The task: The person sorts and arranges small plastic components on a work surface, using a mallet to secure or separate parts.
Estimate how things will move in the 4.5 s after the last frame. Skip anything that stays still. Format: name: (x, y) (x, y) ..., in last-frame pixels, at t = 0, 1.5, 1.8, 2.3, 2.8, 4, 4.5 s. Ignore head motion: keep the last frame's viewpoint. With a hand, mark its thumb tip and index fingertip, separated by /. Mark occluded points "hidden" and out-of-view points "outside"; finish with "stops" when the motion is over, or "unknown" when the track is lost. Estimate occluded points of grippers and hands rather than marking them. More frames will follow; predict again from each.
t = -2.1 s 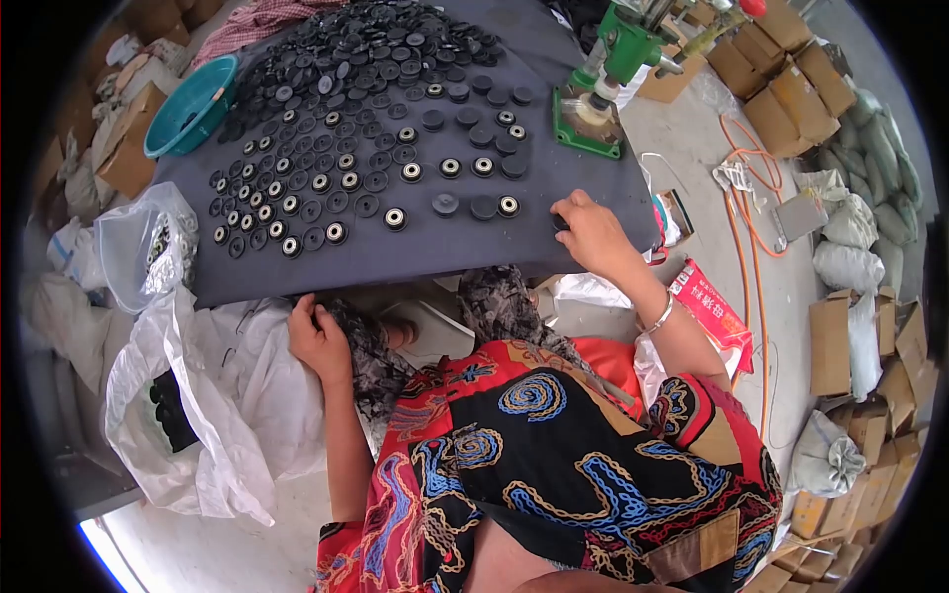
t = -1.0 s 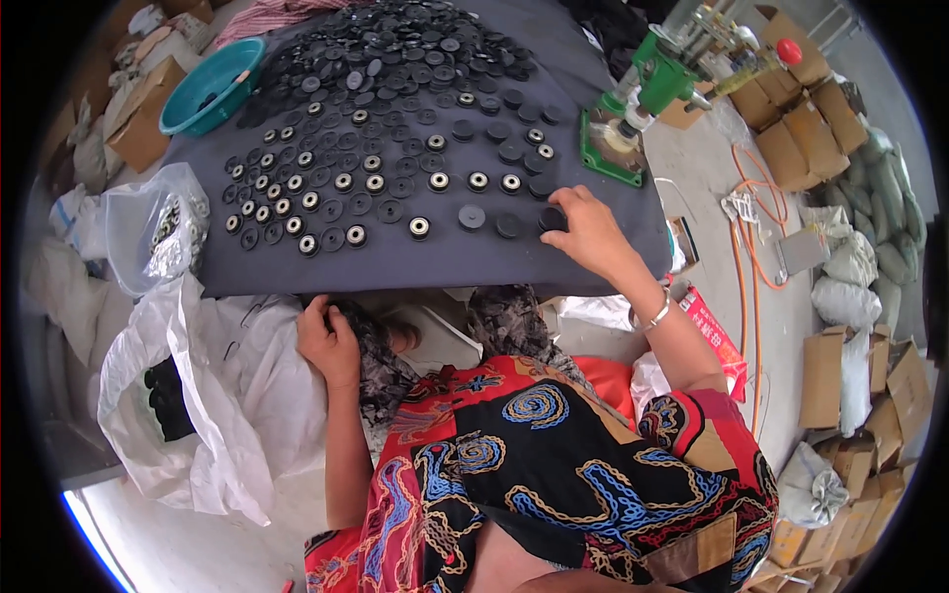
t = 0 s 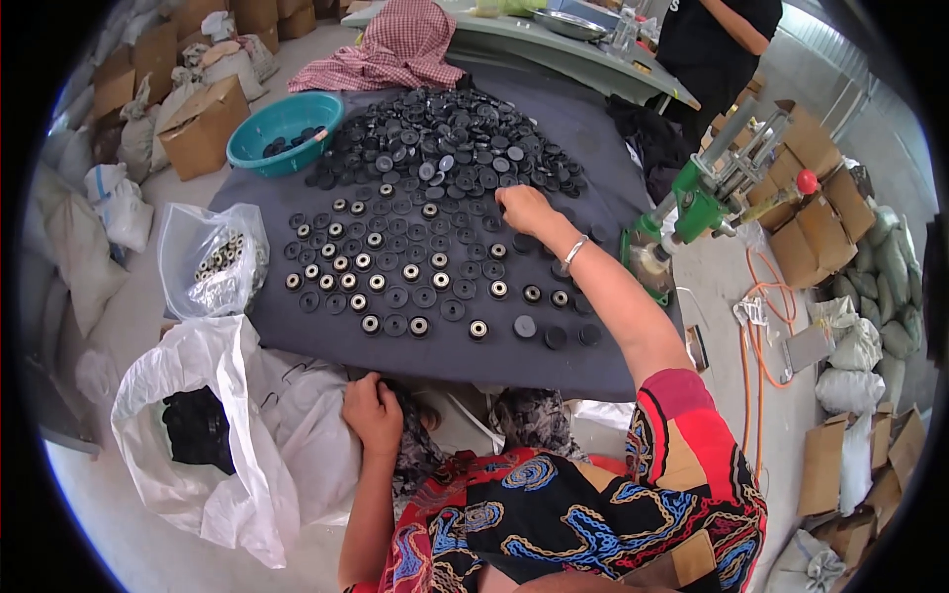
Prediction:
black plastic wheel cap: hidden hidden (505, 192) (489, 203) (497, 216) hidden (498, 236)
black plastic wheel cap: hidden hidden hidden hidden hidden (475, 248) (520, 253)
right hand: (510, 210)/(501, 201) (528, 214)/(524, 198) (508, 212)/(513, 197) (486, 217)/(486, 202) (503, 227)/(497, 212) (467, 249)/(482, 235) (515, 267)/(515, 249)

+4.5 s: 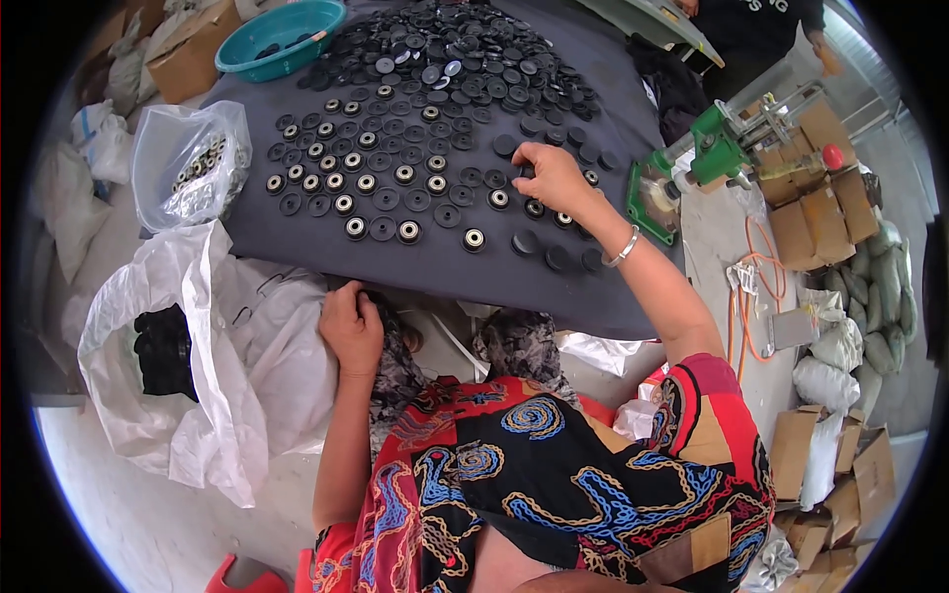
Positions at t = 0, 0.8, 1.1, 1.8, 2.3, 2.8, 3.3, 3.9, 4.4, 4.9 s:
black plastic wheel cap: (523, 170) (502, 195) (506, 197) (498, 200) (498, 200) (498, 200) hidden hidden hidden hidden
black plastic wheel cap: hidden hidden (498, 176) (510, 148) (513, 173) (536, 203) stops
right hand: (518, 184)/(519, 166) (506, 208)/(503, 187) (505, 210)/(509, 191) (503, 164)/(502, 146) (519, 184)/(505, 163) (541, 215)/(533, 191) (492, 201)/(484, 177) (456, 227)/(452, 213) (461, 214)/(454, 205) (475, 199)/(468, 175)

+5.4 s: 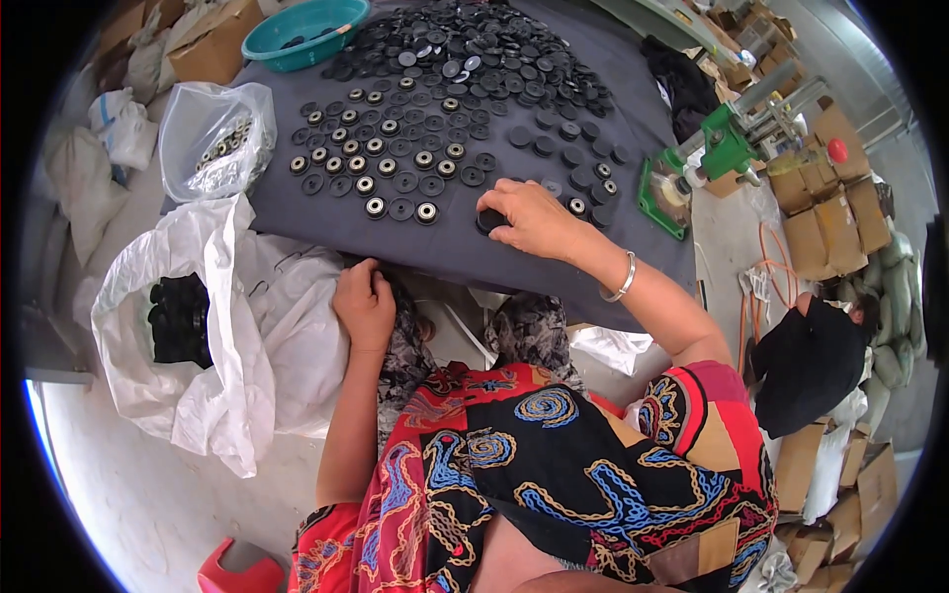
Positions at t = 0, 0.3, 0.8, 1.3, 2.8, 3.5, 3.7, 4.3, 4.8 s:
black plastic wheel cap: hidden hidden (433, 182) (439, 192) (438, 209) stops
black plastic wheel cap: hidden hidden hidden hidden (465, 172) (475, 160) (474, 169) (593, 184) (575, 201)
right hand: (497, 235)/(484, 208) (497, 236)/(486, 207) (443, 191)/(434, 183) (454, 200)/(442, 182) (463, 193)/(462, 166) (474, 178)/(475, 155) (477, 183)/(478, 162) (587, 195)/(593, 177) (574, 212)/(573, 193)

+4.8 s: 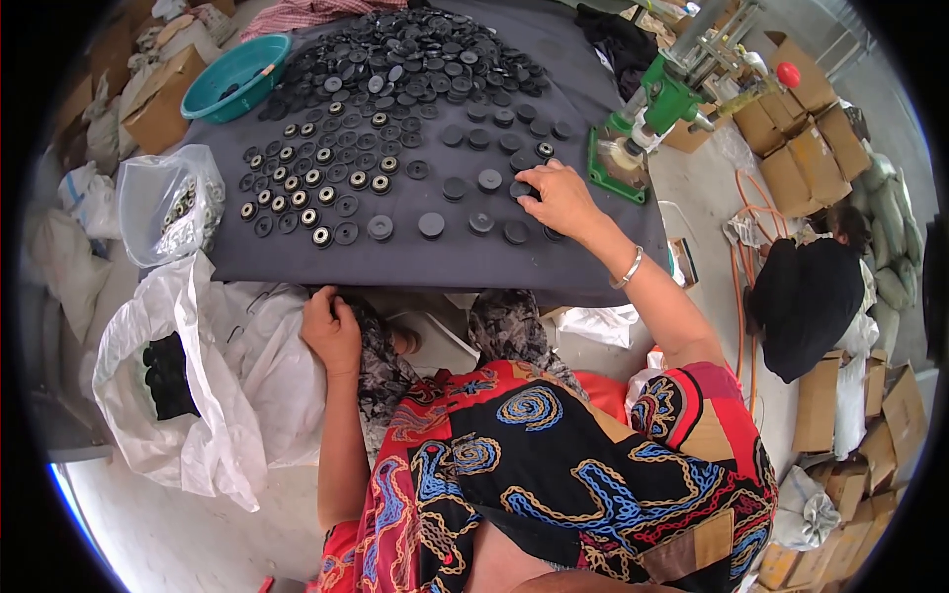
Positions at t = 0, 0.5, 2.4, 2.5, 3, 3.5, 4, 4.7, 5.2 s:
black plastic wheel cap: (418, 169) (418, 169) (418, 169) (418, 169) (418, 169) (412, 168) (479, 141) (576, 158) (546, 144)
left hand: (336, 299)/(334, 290) (336, 300)/(333, 290) (338, 299)/(335, 290) (338, 298)/(335, 289) (337, 299)/(334, 291) (338, 300)/(336, 292) (325, 301)/(315, 288) (237, 247)/(216, 252) (235, 252)/(217, 253)
right hand: (524, 200)/(519, 180) (530, 201)/(524, 183) (530, 205)/(517, 184) (530, 206)/(517, 186) (435, 178)/(434, 156) (419, 177)/(421, 163) (472, 156)/(471, 136) (572, 170)/(572, 152) (542, 155)/(543, 137)

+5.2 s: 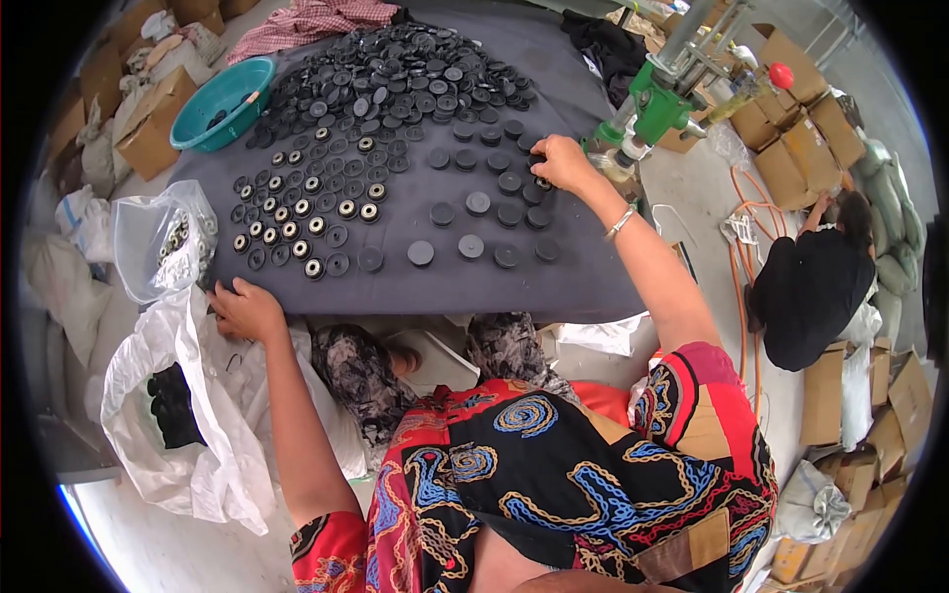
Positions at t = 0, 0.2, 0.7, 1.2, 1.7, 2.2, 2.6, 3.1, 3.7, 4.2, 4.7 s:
black plastic wheel cap: hidden hidden (404, 156) (406, 166) (435, 161) (548, 180) (548, 179) hidden hidden hidden hidden
right hand: (534, 171)/(534, 152) (543, 169)/(542, 155) (407, 172)/(407, 160) (405, 182)/(403, 163) (438, 180)/(443, 162) (548, 188)/(547, 172) (546, 186)/(546, 172) (530, 187)/(533, 183) (432, 165)/(427, 158) (426, 166)/(426, 170) (443, 135)/(435, 133)

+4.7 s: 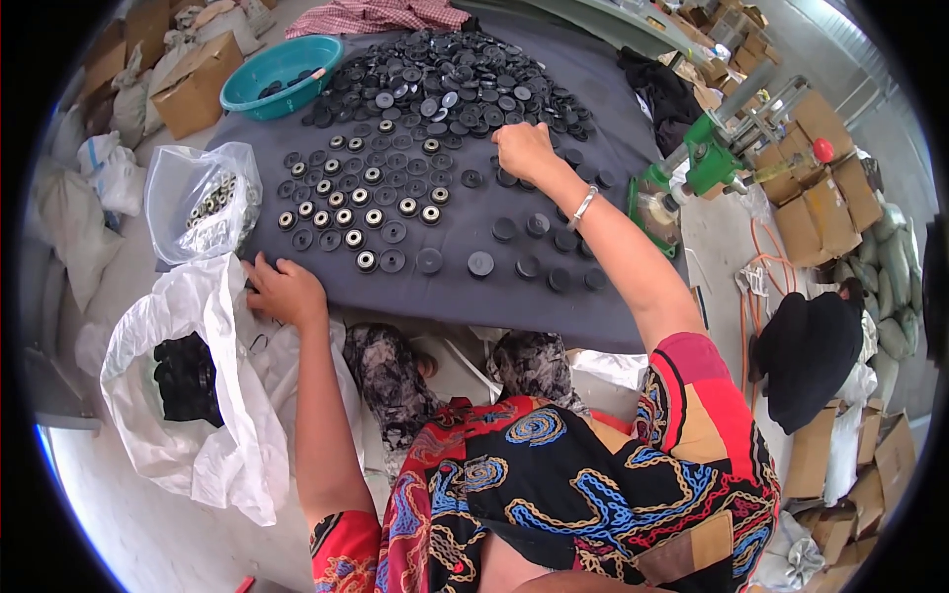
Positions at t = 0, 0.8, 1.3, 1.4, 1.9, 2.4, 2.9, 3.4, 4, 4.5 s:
black plastic wheel cap: (472, 178) (472, 178) (442, 171) (441, 172) hidden hidden hidden hidden hidden hidden
left hand: (278, 265)/(258, 255) (278, 264)/(261, 255) (277, 266)/(261, 257) (276, 261)/(258, 251) (263, 256)/(247, 247) (258, 258)/(243, 247) (255, 257)/(240, 246) stops
right hand: (502, 150)/(493, 147) (483, 159)/(468, 158) (450, 177)/(437, 169) (451, 186)/(435, 179) (436, 204)/(432, 203) (447, 182)/(449, 179) (447, 176)/(449, 173) (443, 179)/(445, 172) (436, 182)/(436, 171) (439, 175)/(436, 171)

